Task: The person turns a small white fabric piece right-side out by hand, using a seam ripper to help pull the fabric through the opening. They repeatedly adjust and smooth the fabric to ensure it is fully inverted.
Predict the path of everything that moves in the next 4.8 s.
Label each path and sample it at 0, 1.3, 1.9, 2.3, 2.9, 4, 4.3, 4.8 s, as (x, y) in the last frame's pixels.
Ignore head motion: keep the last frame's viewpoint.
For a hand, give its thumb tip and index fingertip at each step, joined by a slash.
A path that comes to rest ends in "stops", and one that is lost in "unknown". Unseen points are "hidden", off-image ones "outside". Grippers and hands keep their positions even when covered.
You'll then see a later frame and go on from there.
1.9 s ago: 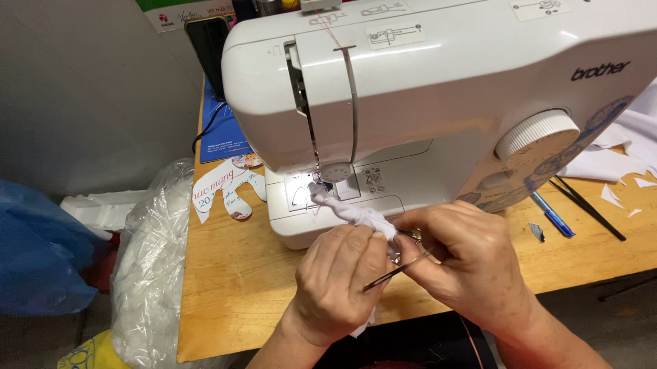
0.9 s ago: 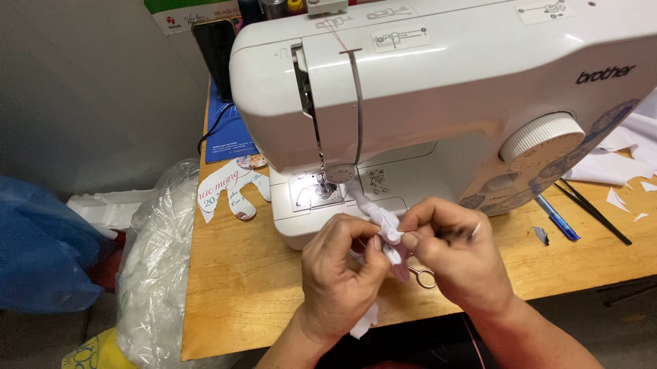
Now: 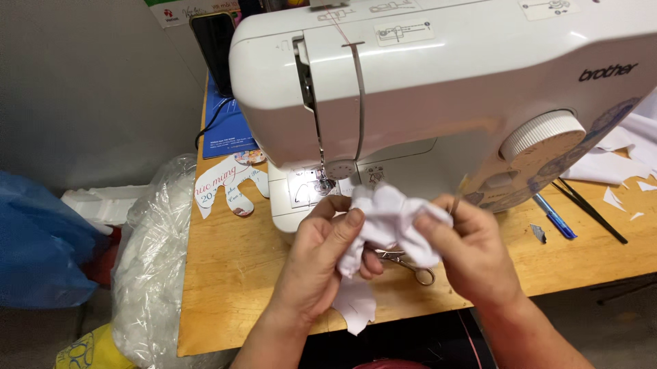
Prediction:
small white sewn fabric piece: (390, 222) (393, 201) (401, 209) (377, 220) (370, 211) (361, 236) (362, 232) (370, 247)
left hand: (359, 216)/(358, 208) (386, 242)/(376, 224) (395, 251)/(389, 230) (331, 227)/(366, 209) (370, 242)/(365, 238) (392, 253)/(384, 239) (377, 265)/(370, 219) (370, 247)/(373, 235)
right hand: (420, 221)/(425, 228) (419, 283)/(393, 275) (414, 275)/(409, 271) (424, 283)/(408, 266) (433, 262)/(411, 250) (421, 267)/(410, 261) (421, 273)/(409, 263) (419, 275)/(414, 267)

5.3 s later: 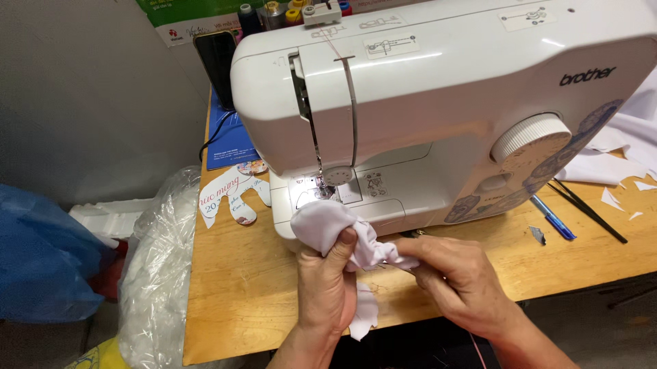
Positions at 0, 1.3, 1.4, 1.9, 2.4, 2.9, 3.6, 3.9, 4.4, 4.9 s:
small white sewn fabric piece: (346, 233) (350, 227) (349, 227) (356, 231) (366, 227) (355, 226) (367, 244) (357, 253) (367, 257) (383, 270)
left hand: (353, 232)/(348, 218) (347, 226)/(353, 214) (349, 229)/(350, 212) (369, 239)/(362, 218) (356, 227)/(367, 227) (355, 237)/(359, 247) (360, 258)/(335, 240) (335, 290)/(331, 234) (362, 239)/(358, 230) (382, 250)/(368, 259)
right hand: (415, 264)/(390, 250) (416, 257)/(399, 254) (407, 258)/(391, 252) (406, 254)/(395, 243) (417, 261)/(400, 255) (407, 259)/(395, 263) (411, 253)/(407, 250) (411, 254)/(400, 245) (409, 266)/(394, 255) (398, 263)/(392, 263)

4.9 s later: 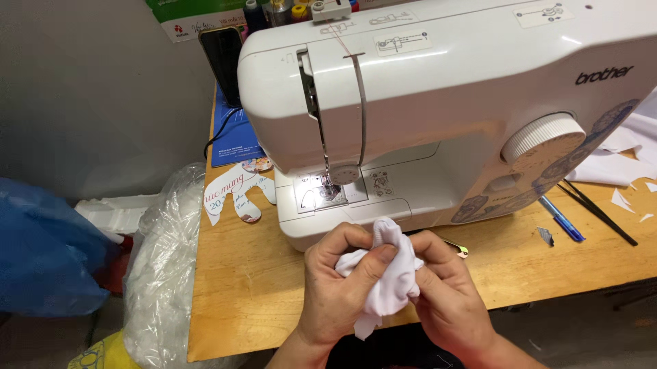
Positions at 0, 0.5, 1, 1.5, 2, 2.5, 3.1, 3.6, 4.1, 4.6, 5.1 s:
small white sewn fabric piece: (390, 271) (397, 265) (388, 269) (390, 269) (391, 270) (404, 267) (391, 265) (384, 259) (390, 264) (382, 255) (385, 264)
left hand: (390, 251)/(375, 260) (391, 245)/(373, 259) (381, 240)/(379, 249) (377, 247)/(373, 257) (379, 241)/(383, 240) (396, 253)/(388, 265) (375, 250)/(376, 244) (364, 227)/(366, 239) (361, 231)/(367, 246) (351, 227)/(365, 231) (354, 226)/(378, 245)
right hand: (406, 263)/(400, 263) (418, 260)/(408, 253) (418, 263)/(403, 252) (410, 262)/(393, 255) (417, 266)/(404, 257) (414, 260)/(405, 259) (413, 282)/(398, 277) (420, 270)/(402, 256) (417, 281)/(402, 264) (413, 264)/(393, 252) (419, 271)/(399, 255)

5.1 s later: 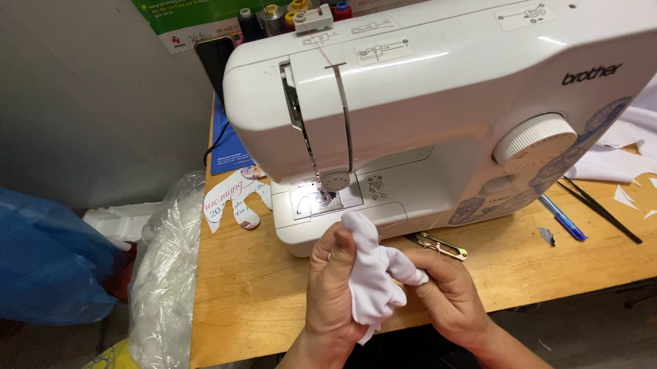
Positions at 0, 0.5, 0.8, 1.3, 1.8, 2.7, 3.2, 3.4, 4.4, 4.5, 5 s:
small white sewn fabric piece: (376, 270) (387, 263) (377, 257) (378, 268) (385, 264) (379, 270) (388, 266) (381, 264) (370, 262) (365, 263) (377, 267)
left hand: (343, 233)/(367, 251) (369, 246)/(374, 237) (359, 230)/(349, 207) (338, 224)/(352, 234) (371, 235)/(367, 255) (356, 230)/(360, 237) (374, 239)/(361, 271) (358, 227)/(353, 222) (345, 224)/(344, 222) (344, 224)/(343, 225) (361, 230)/(355, 242)
right hand: (411, 275)/(391, 259) (407, 266)/(394, 256) (400, 257)/(384, 245) (401, 275)/(385, 259) (402, 268)/(386, 251) (406, 265)/(387, 254) (402, 262)/(391, 257) (405, 260)/(389, 251) (393, 262)/(378, 257) (392, 274)/(379, 262) (395, 264)/(383, 254)

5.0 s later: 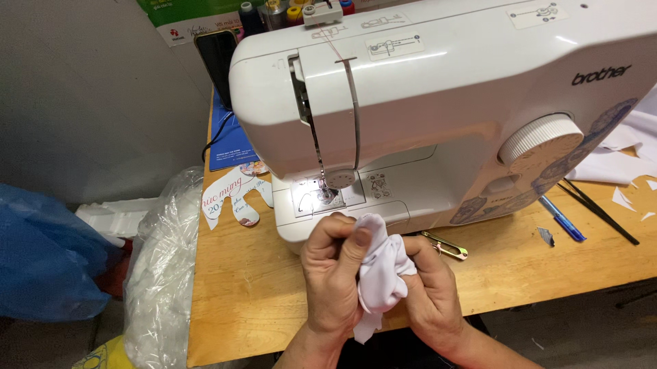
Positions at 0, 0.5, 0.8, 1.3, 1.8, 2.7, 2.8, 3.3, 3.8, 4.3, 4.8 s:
small white sewn fabric piece: (383, 266) (382, 254) (383, 255) (391, 251) (380, 247) (392, 261) (390, 265) (397, 260) (402, 254) (400, 255) (389, 260)
left hand: (368, 229)/(361, 241) (357, 225)/(357, 225) (355, 220)/(358, 228) (379, 219)/(380, 229) (348, 210)/(361, 210) (369, 222)/(379, 219) (369, 230)/(380, 220) (386, 231)/(388, 223) (392, 228)/(393, 230) (393, 228)/(391, 236) (389, 227)/(393, 214)
right hand: (400, 264)/(388, 254) (401, 256)/(391, 242) (399, 257)/(389, 245) (406, 249)/(393, 240) (396, 253)/(383, 237) (414, 262)/(399, 248) (405, 257)/(395, 251) (421, 261)/(407, 256) (420, 255)/(411, 252) (416, 256)/(411, 250) (404, 258)/(401, 263)

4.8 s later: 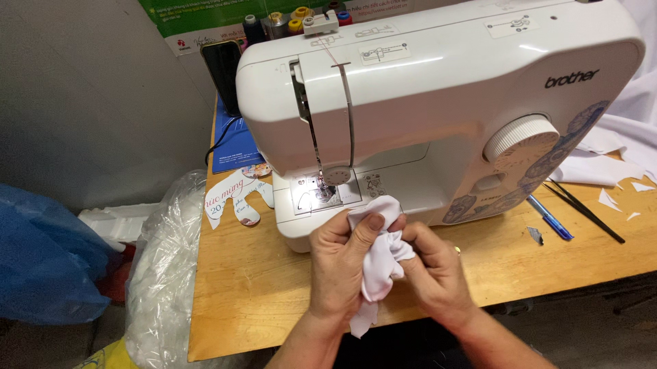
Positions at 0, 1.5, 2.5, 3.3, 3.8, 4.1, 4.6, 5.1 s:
small white sewn fabric piece: (382, 250) (378, 248) (383, 257) (375, 266) (371, 266) (369, 265) (366, 271) (331, 261)
left hand: (381, 218)/(386, 207) (355, 236)/(350, 206) (367, 233)/(362, 228) (347, 238)/(340, 247) (342, 238)/(339, 237) (341, 237)/(336, 249) (339, 241)/(335, 251) (304, 231)/(312, 238)
right hand: (396, 249)/(393, 253) (395, 245)/(385, 241) (402, 256)/(391, 250) (393, 257)/(385, 254) (389, 264)/(379, 257) (388, 260)/(379, 250) (379, 263)/(371, 257) (390, 266)/(382, 270)

